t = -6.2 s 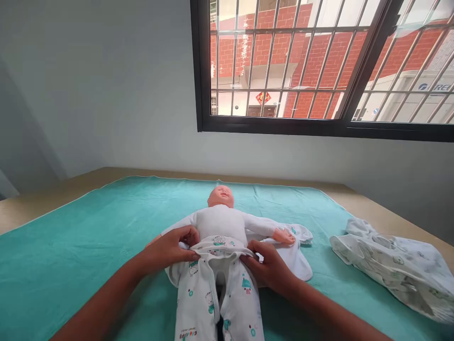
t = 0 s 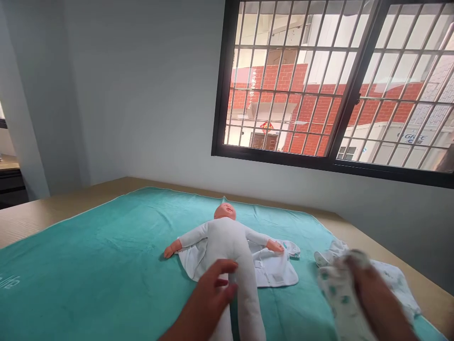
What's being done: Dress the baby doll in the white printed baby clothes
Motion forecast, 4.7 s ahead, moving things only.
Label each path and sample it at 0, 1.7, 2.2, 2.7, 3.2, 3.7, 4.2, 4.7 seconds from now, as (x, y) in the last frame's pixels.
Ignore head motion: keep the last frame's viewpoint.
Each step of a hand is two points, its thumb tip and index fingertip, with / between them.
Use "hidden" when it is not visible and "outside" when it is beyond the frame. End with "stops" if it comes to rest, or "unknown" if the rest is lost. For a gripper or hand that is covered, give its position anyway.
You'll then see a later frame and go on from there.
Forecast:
baby doll with white cloth body: (228, 251) (140, 220) stops
white baby pants with teal print: (345, 298) hidden hidden (327, 274) stops
white baby shirt with teal print: (270, 267) (270, 267) (270, 267) (227, 252) (246, 252) (245, 247) (242, 247) (241, 246)
right hand: (326, 273)/(322, 274) (159, 196)/(164, 204) (161, 210)/(167, 206) (261, 251)/(258, 245) (279, 261)/(286, 267) (283, 252)/(287, 262) (277, 271)/(281, 272) (275, 270)/(264, 260)

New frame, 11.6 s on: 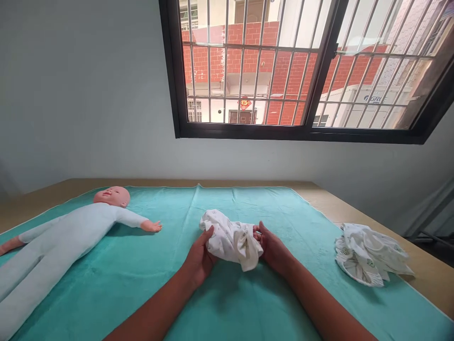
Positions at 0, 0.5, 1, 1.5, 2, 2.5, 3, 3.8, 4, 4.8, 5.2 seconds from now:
white baby shirt with green print: (233, 240) (134, 176) (239, 260) (223, 260) (215, 248) (216, 262) (223, 253) (239, 242) (237, 241) (216, 280) (218, 263)
left hand: (215, 225)/(222, 223) (184, 203)/(182, 207) (237, 262)/(240, 265) (202, 236)/(201, 233) (188, 205)/(190, 200) (180, 224)/(175, 219) (152, 193)/(162, 185) (185, 208)/(185, 217) (180, 190)/(180, 206) (169, 202)/(162, 223) (187, 209)/(182, 210)
right hand: (261, 226)/(255, 232) (251, 230)/(248, 238) (262, 226)/(244, 221) (255, 237)/(252, 235) (271, 226)/(258, 220) (295, 214)/(291, 223) (284, 236)/(285, 223) (305, 206)/(301, 213) (292, 209)/(289, 216) (283, 220)/(286, 233) (247, 208)/(247, 217)

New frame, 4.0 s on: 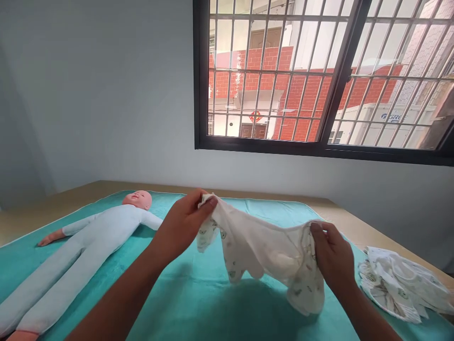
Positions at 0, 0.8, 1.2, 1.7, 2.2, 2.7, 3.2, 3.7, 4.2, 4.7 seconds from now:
white baby shirt with green print: (262, 251) (245, 287) (237, 274) (239, 279) (241, 279) (237, 272) (239, 289) (235, 297) stops
left hand: (216, 199)/(213, 213) (209, 209)/(200, 227) (208, 217)/(202, 217) (227, 295)/(235, 277) (211, 291)/(229, 289) (238, 314)/(239, 317) outside (205, 251)/(201, 262) (203, 256)/(205, 256) (203, 257)/(207, 258)
right hand: (314, 225)/(310, 232) (305, 235)/(308, 249) (265, 221)/(264, 230) (288, 277)/(295, 284) (308, 252)/(302, 246) (277, 272)/(277, 278) (284, 264)/(284, 269) (296, 258)/(296, 264) (296, 269)/(297, 269) (305, 254)/(306, 258)

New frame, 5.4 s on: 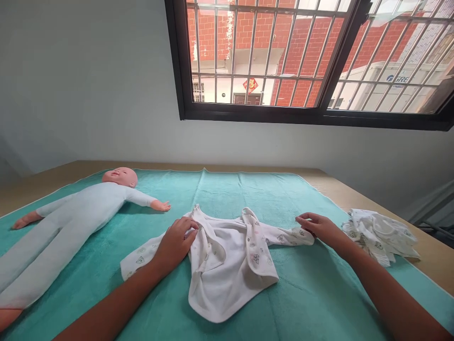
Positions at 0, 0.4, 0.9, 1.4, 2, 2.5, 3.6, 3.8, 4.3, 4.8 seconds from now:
white baby shirt with green print: (227, 260) (227, 260) (228, 258) (229, 253) (230, 253) (229, 246) (231, 246) stops
left hand: (195, 230)/(198, 232) (196, 231)/(198, 233) (195, 232)/(199, 231) (197, 232)/(199, 233) (196, 232)/(200, 233) (194, 225)/(198, 220) (199, 206)/(201, 205) (199, 207)/(202, 203) (200, 207)/(203, 202) (206, 216)/(205, 210)
right hand: (296, 220)/(296, 225) (296, 238)/(289, 225) (309, 209)/(306, 207) (288, 220)/(289, 205) (272, 232)/(264, 220) (257, 207)/(257, 214) (255, 198)/(256, 208) (258, 195)/(257, 205) (255, 198)/(252, 204) (260, 195)/(258, 202)

